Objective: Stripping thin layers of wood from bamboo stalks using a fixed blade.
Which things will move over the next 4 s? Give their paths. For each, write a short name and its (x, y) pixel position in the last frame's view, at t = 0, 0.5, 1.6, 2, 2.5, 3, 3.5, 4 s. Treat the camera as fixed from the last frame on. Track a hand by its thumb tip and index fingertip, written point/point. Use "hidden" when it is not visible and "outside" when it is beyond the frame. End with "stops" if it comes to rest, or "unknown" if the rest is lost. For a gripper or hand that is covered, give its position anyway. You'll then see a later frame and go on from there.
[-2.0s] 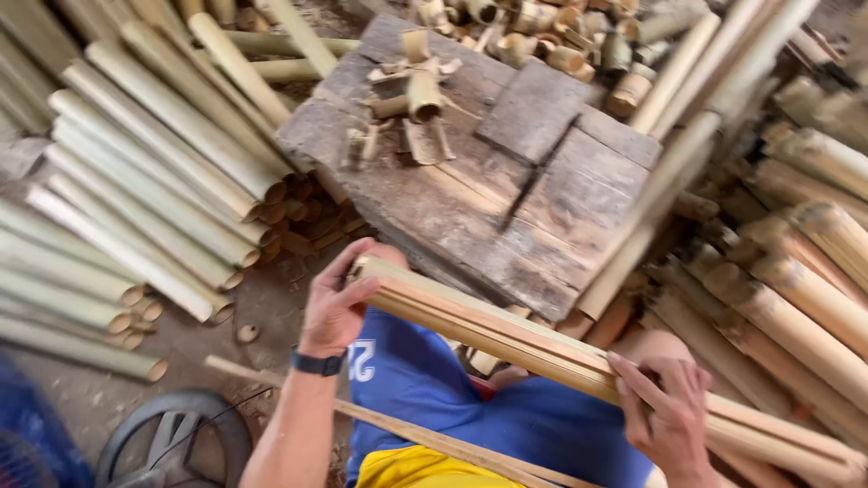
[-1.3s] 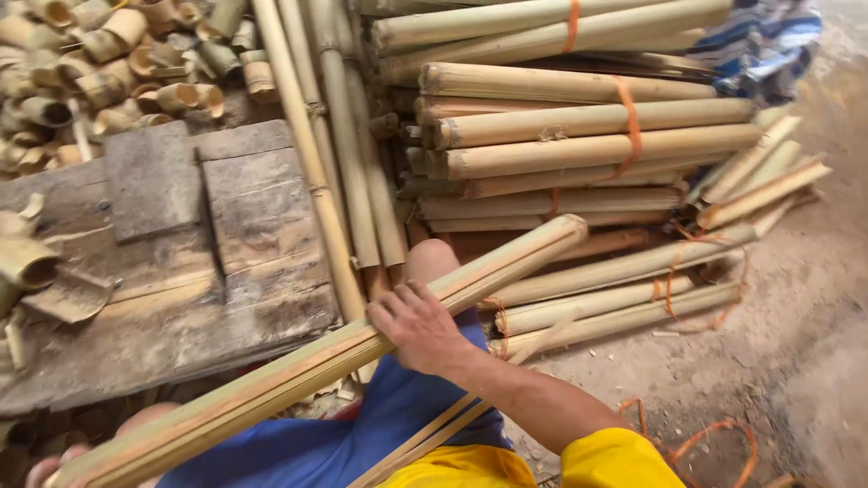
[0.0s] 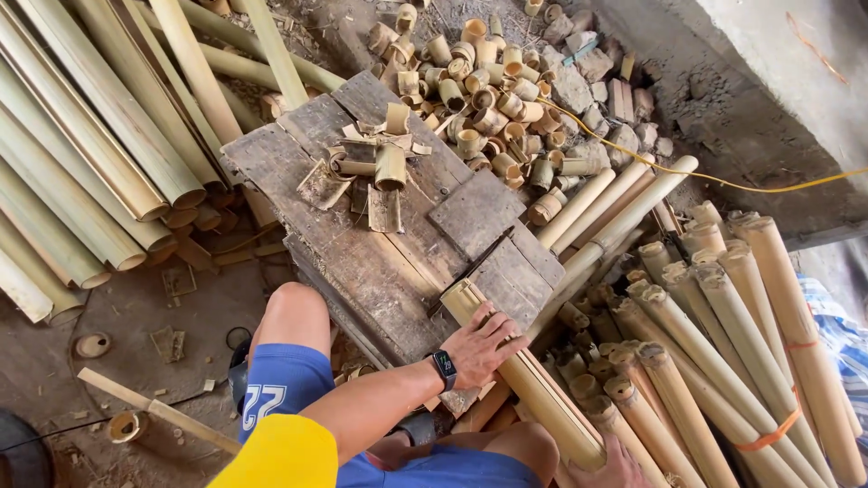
split bamboo tube: (526, 375) (529, 377) (534, 375) (540, 364) (533, 360) (535, 362) (534, 361) (542, 362)
brownish bamboo measuring stick: (540, 371) (541, 369) (561, 370) (565, 363) (553, 356) (554, 358) (550, 351) (565, 358)
left hand: (491, 368)/(526, 336) (491, 370)/(525, 335) (504, 379)/(518, 329) (507, 354)/(521, 318) (498, 361)/(510, 313) (499, 363)/(527, 323) (504, 372)/(515, 320) (502, 350)/(507, 309)
right hand: (573, 463)/(606, 430) (581, 469)/(605, 433) (582, 459)/(615, 420) (594, 457)/(617, 432) (595, 431)/(613, 427) (605, 447)/(591, 411) (588, 450)/(617, 423) (598, 428)/(624, 426)

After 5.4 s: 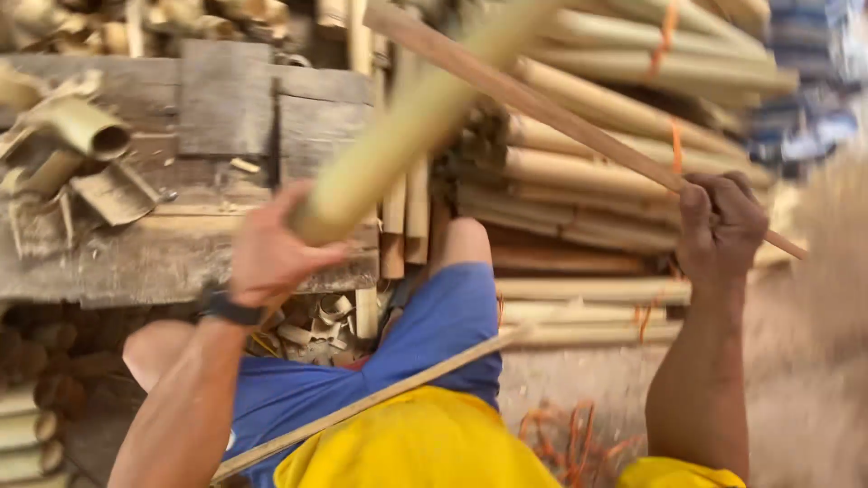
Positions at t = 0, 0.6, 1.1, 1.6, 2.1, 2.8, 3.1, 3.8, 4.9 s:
split bamboo tube: (427, 102) (103, 169) (204, 219) (201, 218) (179, 259) (245, 274) (273, 287) (338, 214) (354, 216)
brownish bamboo measuring stick: (583, 131) (513, 202) (389, 378) (323, 422) (330, 415) (330, 415) (330, 415) hidden hidden
short bamboo measuring stick: outside outside outside outside (365, 317) (331, 265) (305, 284) (350, 223) (353, 217)
left hand: (347, 248)/(321, 189) (134, 138)/(129, 107) (74, 205)/(101, 207) (105, 220)/(134, 187) (43, 279)/(101, 235) (162, 282)/(175, 252) (189, 288)/(192, 269) (321, 226)/(277, 217) (284, 237)/(258, 186)
right hand: (690, 189)/(687, 196) (579, 251)/(583, 226) (439, 377)/(437, 362) (409, 387)/(403, 369) (522, 297)/(518, 278) (373, 272)/(367, 254) (385, 282)/(377, 263) (447, 259)/(444, 207) (469, 247)/(465, 195)

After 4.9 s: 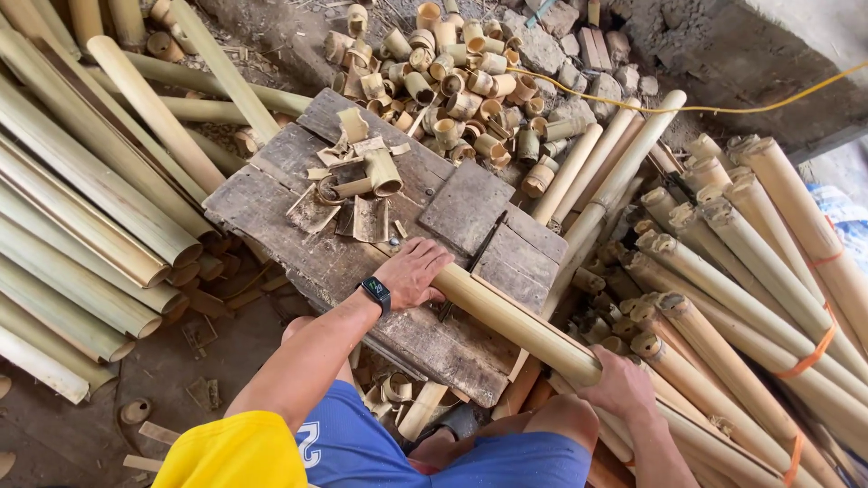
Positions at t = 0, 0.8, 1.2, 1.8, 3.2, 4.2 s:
split bamboo tube: (499, 312) (509, 318) (509, 312) (521, 327) outside outside
short bamboo measuring stick: (536, 320) (543, 320) (577, 315) (569, 318) (667, 456) outside
left hand: (443, 298)/(450, 253) (457, 238)/(441, 250) (450, 242)/(438, 247) (448, 237)/(435, 240) (372, 364)/(389, 320) outside
right hand: (580, 394)/(594, 346) (567, 392)/(610, 351) (571, 380)/(615, 351) (569, 383)/(611, 359) outside outside

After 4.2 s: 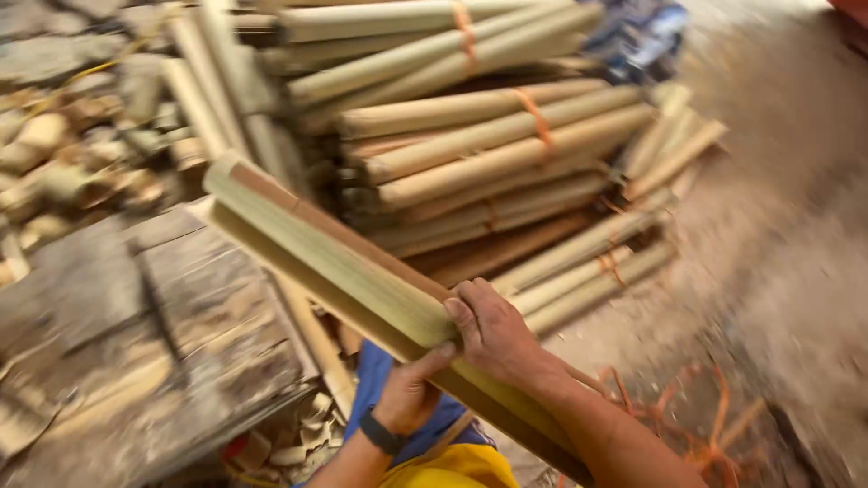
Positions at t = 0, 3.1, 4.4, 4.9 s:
split bamboo tube: hidden (118, 357) (154, 445) (124, 440)
short bamboo measuring stick: (414, 278) (438, 357) (330, 369) (262, 469)
left hand: (449, 352)/(452, 329) outside/(8, 314) outside outside
right hand: (452, 310)/(462, 308) (470, 303)/(469, 266) (288, 412)/(274, 403) outside

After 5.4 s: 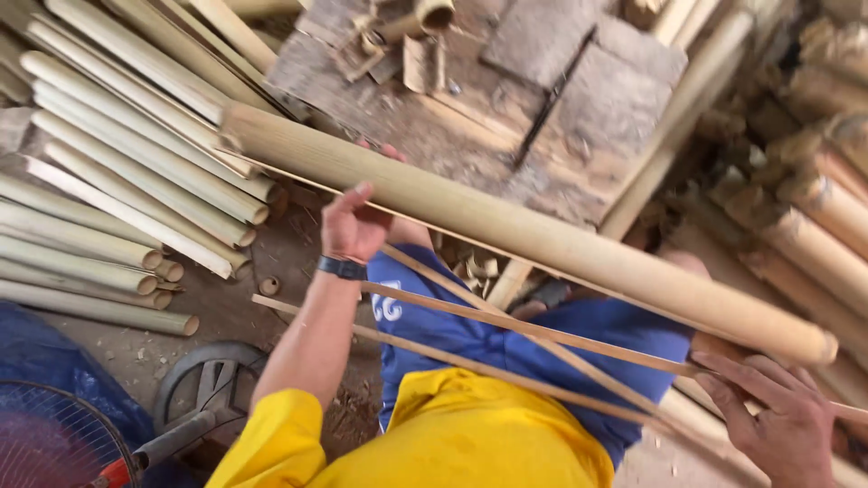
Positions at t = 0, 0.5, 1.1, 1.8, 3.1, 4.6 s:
split bamboo tube: (522, 233) (544, 249) (509, 257) (561, 205) (629, 213) (625, 213)
brownish bamboo measuring stick: (610, 350) (588, 266) (544, 275) (602, 218) (669, 215) (692, 203)
left hand: (366, 186)/(364, 143) (372, 186)/(392, 166) (368, 188)/(390, 179) (512, 207)/(462, 167) (590, 198)/(617, 188) (585, 213)/(588, 207)
right hand: (703, 374)/(697, 355) (645, 307)/(650, 292) (547, 301)/(571, 257) (665, 309)/(690, 260) (750, 313)/(783, 280) (750, 306)/(792, 275)

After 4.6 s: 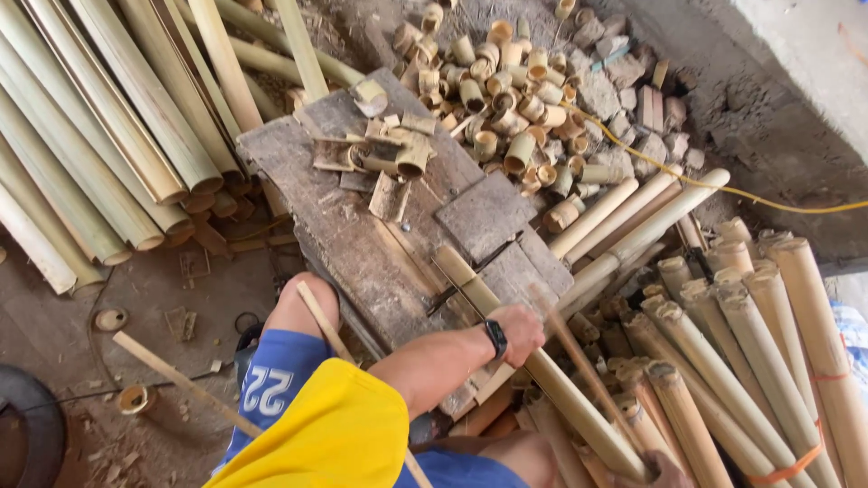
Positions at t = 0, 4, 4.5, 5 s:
tan bamboo tube: hidden hidden (531, 304) (515, 357)
brownish bamboo measuring stick: (590, 373) hidden hidden (532, 373)
left hand: (517, 352)/(520, 347) (472, 314)/(462, 267) (542, 334)/(558, 300) (526, 307)/(512, 305)

